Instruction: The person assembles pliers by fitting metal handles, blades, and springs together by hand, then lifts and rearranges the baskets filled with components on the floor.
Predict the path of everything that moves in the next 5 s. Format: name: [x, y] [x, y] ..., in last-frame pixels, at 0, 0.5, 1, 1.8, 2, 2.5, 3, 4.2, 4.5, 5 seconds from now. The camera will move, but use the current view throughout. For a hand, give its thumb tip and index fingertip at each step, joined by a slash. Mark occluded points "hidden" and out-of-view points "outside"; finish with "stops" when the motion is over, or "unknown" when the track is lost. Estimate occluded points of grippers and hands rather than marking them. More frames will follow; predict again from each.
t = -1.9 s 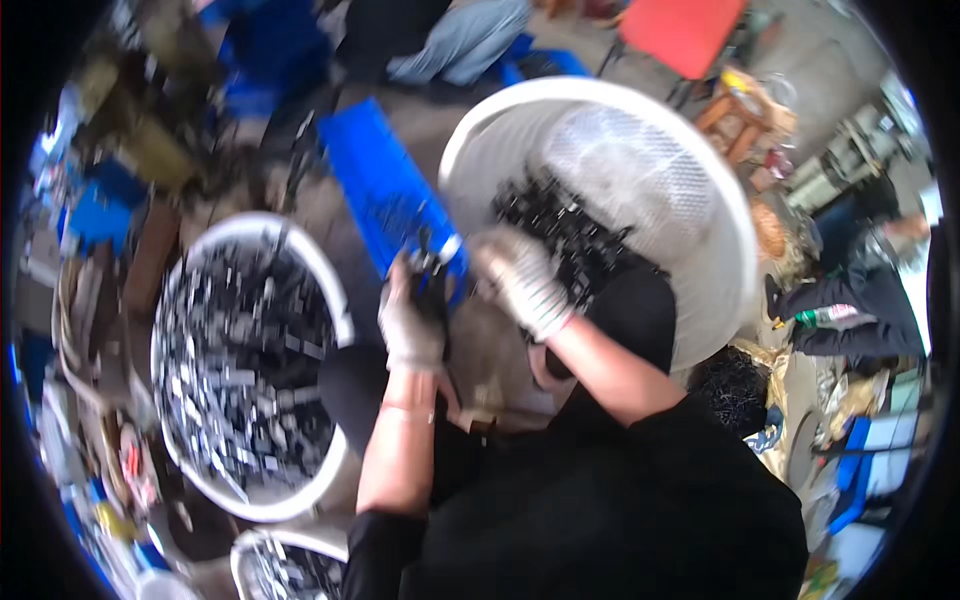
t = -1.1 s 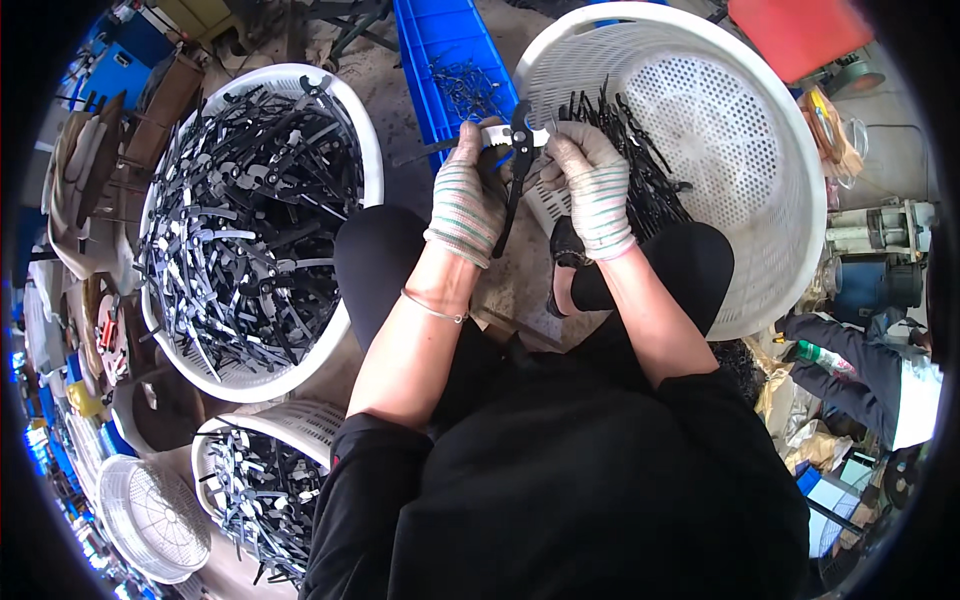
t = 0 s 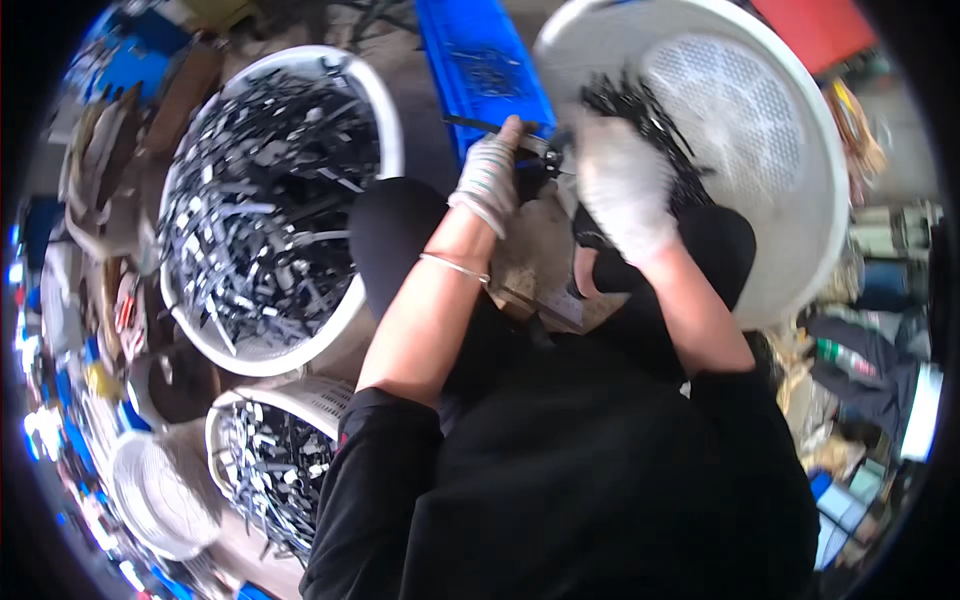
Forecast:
black and silver metal pliers: [537, 153] [347, 81] hidden hidden hidden hidden hidden hidden hidden hidden
black and silver metal pliers: hidden hidden hidden [689, 162] [684, 108] [652, 95] [606, 125] [478, 122] [486, 125] [470, 110]
left hand: [521, 118]/[535, 127] [346, 88]/[373, 77] [483, 99]/[499, 101] [549, 111]/[549, 123] [598, 104]/[628, 147] [632, 157]/[640, 159] [550, 194]/[552, 186] [460, 115]/[473, 109] [472, 118]/[484, 110] [475, 100]/[476, 102]
right hand: [599, 142]/[586, 123] [678, 143]/[672, 113] [702, 202]/[701, 207] [688, 166]/[687, 170] [695, 129]/[688, 113] [643, 169]/[619, 154] [658, 216]/[631, 203] [493, 28]/[491, 26] [524, 20]/[525, 16] [548, 102]/[539, 84]

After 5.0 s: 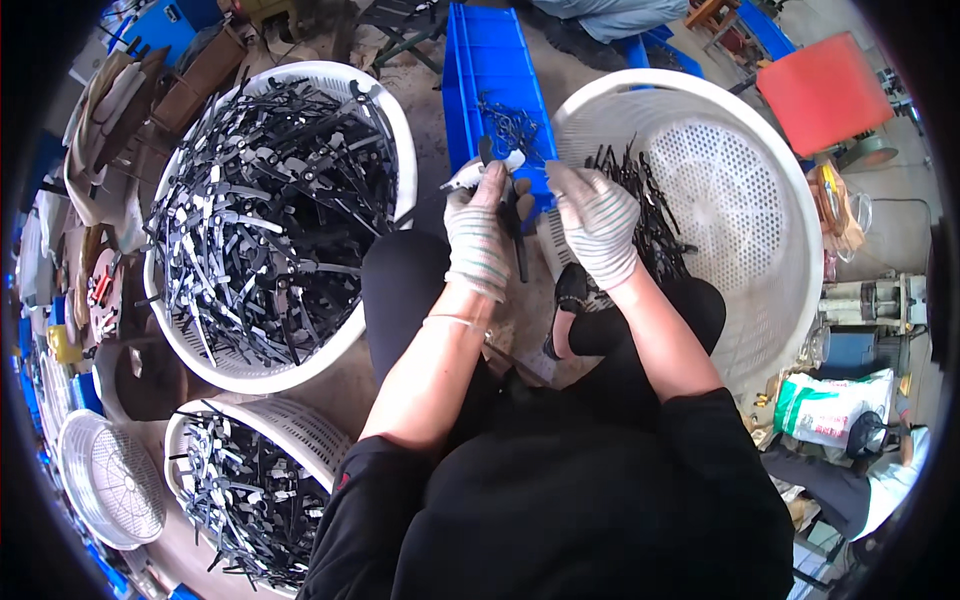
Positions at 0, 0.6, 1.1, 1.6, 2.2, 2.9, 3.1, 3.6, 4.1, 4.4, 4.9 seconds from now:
black and silver metal pliers: [489, 172] [536, 186] [553, 206] [550, 207] [549, 212] [541, 256] [538, 260] [537, 271] [479, 146] hidden hidden
small wire spring: [537, 167] [554, 210] [556, 225] [571, 224] [564, 229] hidden hidden hidden hidden hidden hidden
left hand: [496, 165]/[495, 165] [542, 192]/[536, 191] [514, 184]/[541, 187] [507, 183]/[532, 186] [509, 185]/[531, 189] [528, 215]/[548, 227] [530, 215]/[544, 229] [527, 217]/[551, 229] [414, 143]/[446, 136] [450, 160]/[451, 158] [498, 171]/[507, 171]
right hand: [563, 180]/[558, 163] [562, 226]/[555, 214] [570, 237]/[563, 222] [594, 214]/[591, 206] [583, 220]/[581, 203] [569, 258]/[551, 244] [567, 262]/[551, 247] [567, 268]/[550, 246] [659, 224]/[653, 197] [687, 228]/[680, 200] [662, 265]/[659, 266]

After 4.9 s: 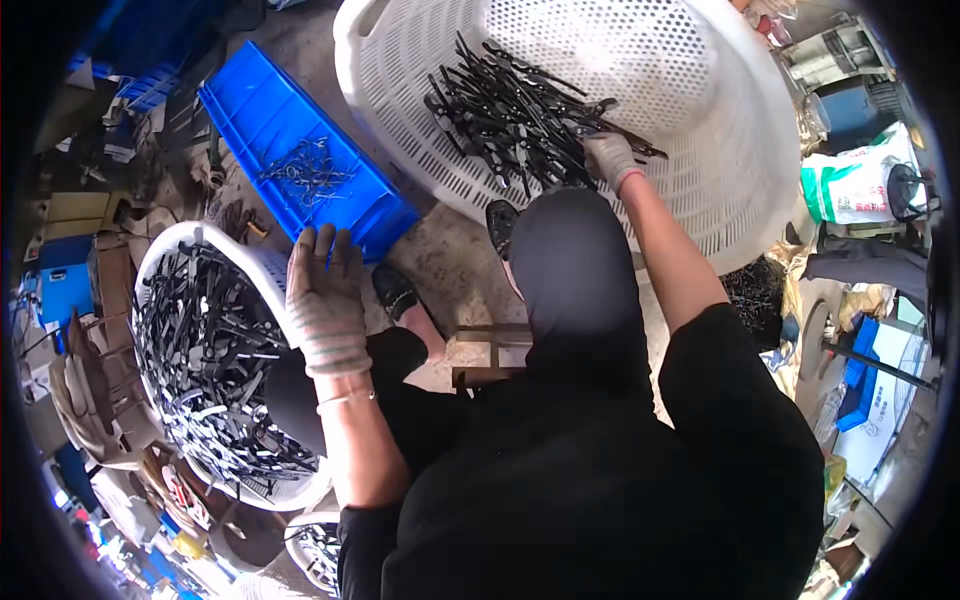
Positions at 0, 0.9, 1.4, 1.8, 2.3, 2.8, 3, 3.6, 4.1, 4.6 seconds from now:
black and silver metal pliers: hidden [472, 82] [352, 223] [365, 271] [365, 211] [235, 286] [249, 282] [262, 268] [278, 256] [288, 264]
left hand: [293, 251]/[309, 231] [365, 231]/[373, 209] [385, 293]/[413, 256] [355, 352]/[377, 342] [382, 262]/[315, 230] [220, 300]/[233, 280] [222, 302]/[241, 264] [241, 285]/[266, 248] [252, 278]/[265, 244] [279, 264]/[280, 238]
right hand: [577, 143]/[575, 146] [501, 132]/[496, 145] [447, 315]/[462, 340] [485, 317]/[493, 337] [467, 262]/[484, 292] [359, 142]/[366, 146] [336, 166]/[347, 162] [304, 162]/[309, 160] [268, 150]/[274, 149] [292, 126]/[297, 133]

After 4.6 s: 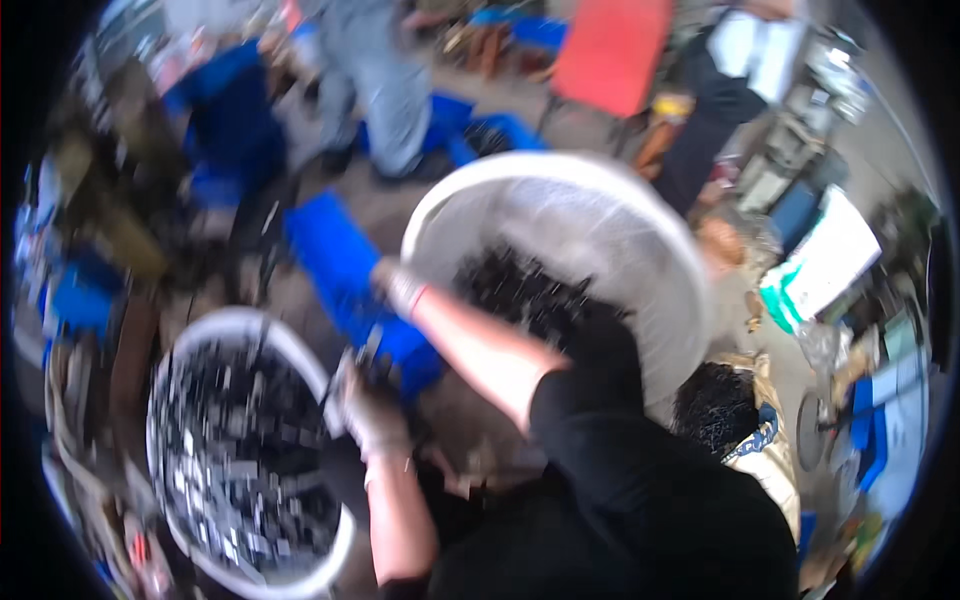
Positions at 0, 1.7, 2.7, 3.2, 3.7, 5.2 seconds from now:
black and silver metal pliers: [366, 361] [410, 356] [428, 351] [428, 372] [441, 376] hidden
small wire spring: hidden [415, 354] [448, 370] hidden hidden hidden
left hand: [362, 358]/[362, 342] [397, 336]/[409, 342] [395, 345]/[416, 340] [409, 345]/[432, 344] [424, 348]/[449, 350] [398, 348]/[407, 346]
right hand: [377, 266]/[380, 273] [426, 354]/[416, 350] [453, 346]/[444, 334] [452, 375]/[429, 351] [458, 382]/[452, 361] [531, 335]/[537, 336]

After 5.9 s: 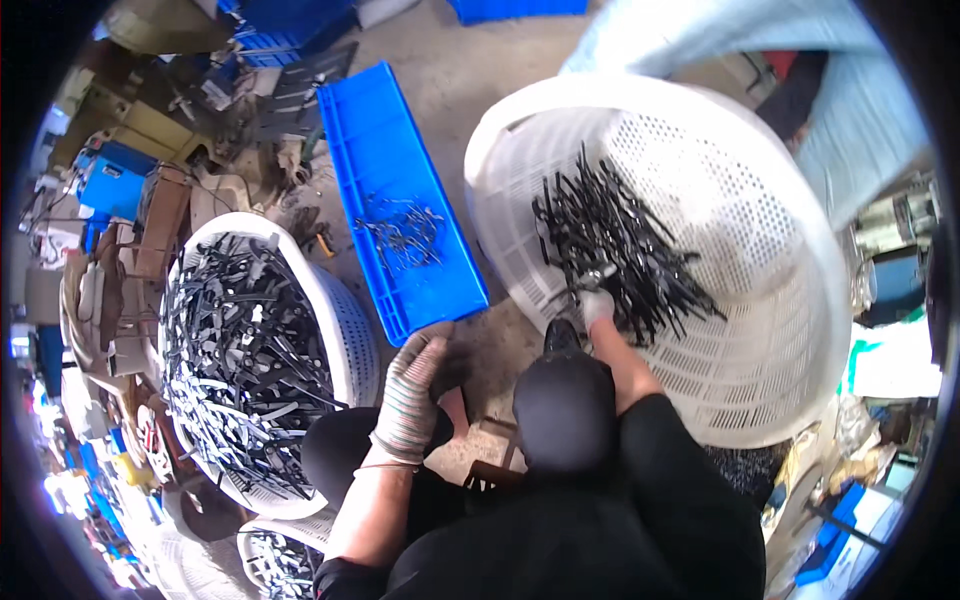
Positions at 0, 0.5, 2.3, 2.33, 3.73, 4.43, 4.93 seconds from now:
black and silver metal pliers: [582, 285] [530, 269] [329, 329] [323, 330] [390, 368] [428, 390] [436, 406]
small wire spring: hidden hidden [439, 192] [436, 192] [393, 384] hidden hidden
left hand: [449, 338]/[463, 327] [485, 371]/[492, 333] [303, 341]/[316, 316] [304, 341]/[319, 321] [361, 339]/[393, 325] [394, 353]/[434, 343] [405, 365]/[445, 361]
right hand: [589, 291]/[591, 294] [582, 304]/[573, 297] [437, 189]/[453, 185] [433, 187]/[448, 184] [408, 368]/[375, 352] [441, 397]/[427, 390] [453, 413]/[433, 395]

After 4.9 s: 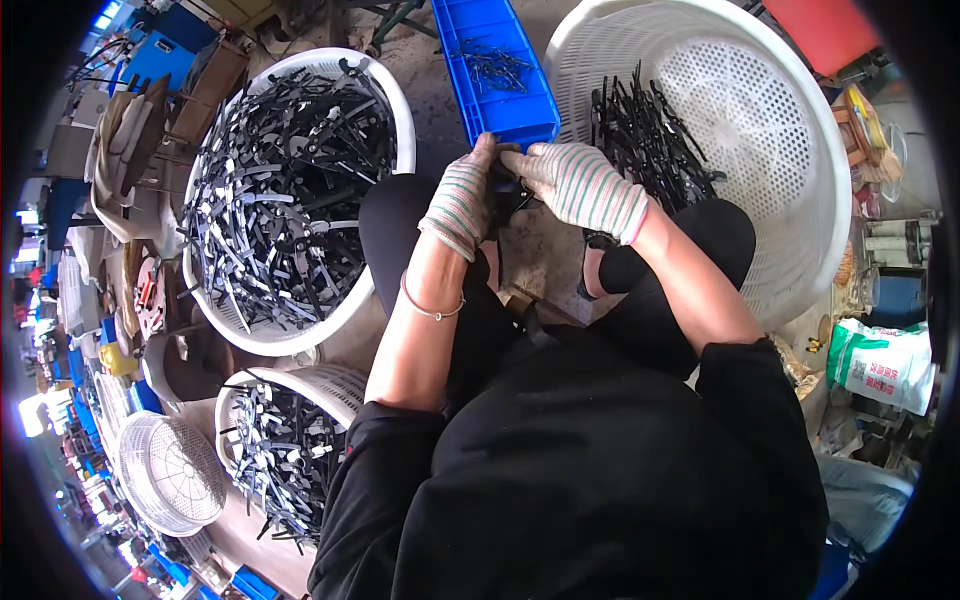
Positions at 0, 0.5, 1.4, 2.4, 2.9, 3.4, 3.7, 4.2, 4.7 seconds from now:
black and silver metal pliers: [506, 177] [402, 92] hidden hidden hidden hidden hidden hidden hidden
black and silver metal pliers: hidden hidden hidden hidden hidden hidden hidden [710, 174] [726, 148]
left hand: [486, 133]/[516, 147] [328, 101]/[368, 83] [497, 85]/[513, 90] [490, 80]/[502, 86] [489, 81]/[499, 86] [492, 81]/[512, 85] [512, 98]/[525, 107] [542, 108]/[543, 121] [563, 106]/[570, 127]
right hand: [527, 171]/[509, 158] [630, 115]/[617, 91] [714, 134]/[711, 120] [691, 154]/[683, 151] [694, 154]/[685, 151] [720, 153]/[709, 156] [694, 221]/[690, 225] [700, 183]/[704, 182] [721, 157]/[718, 150]

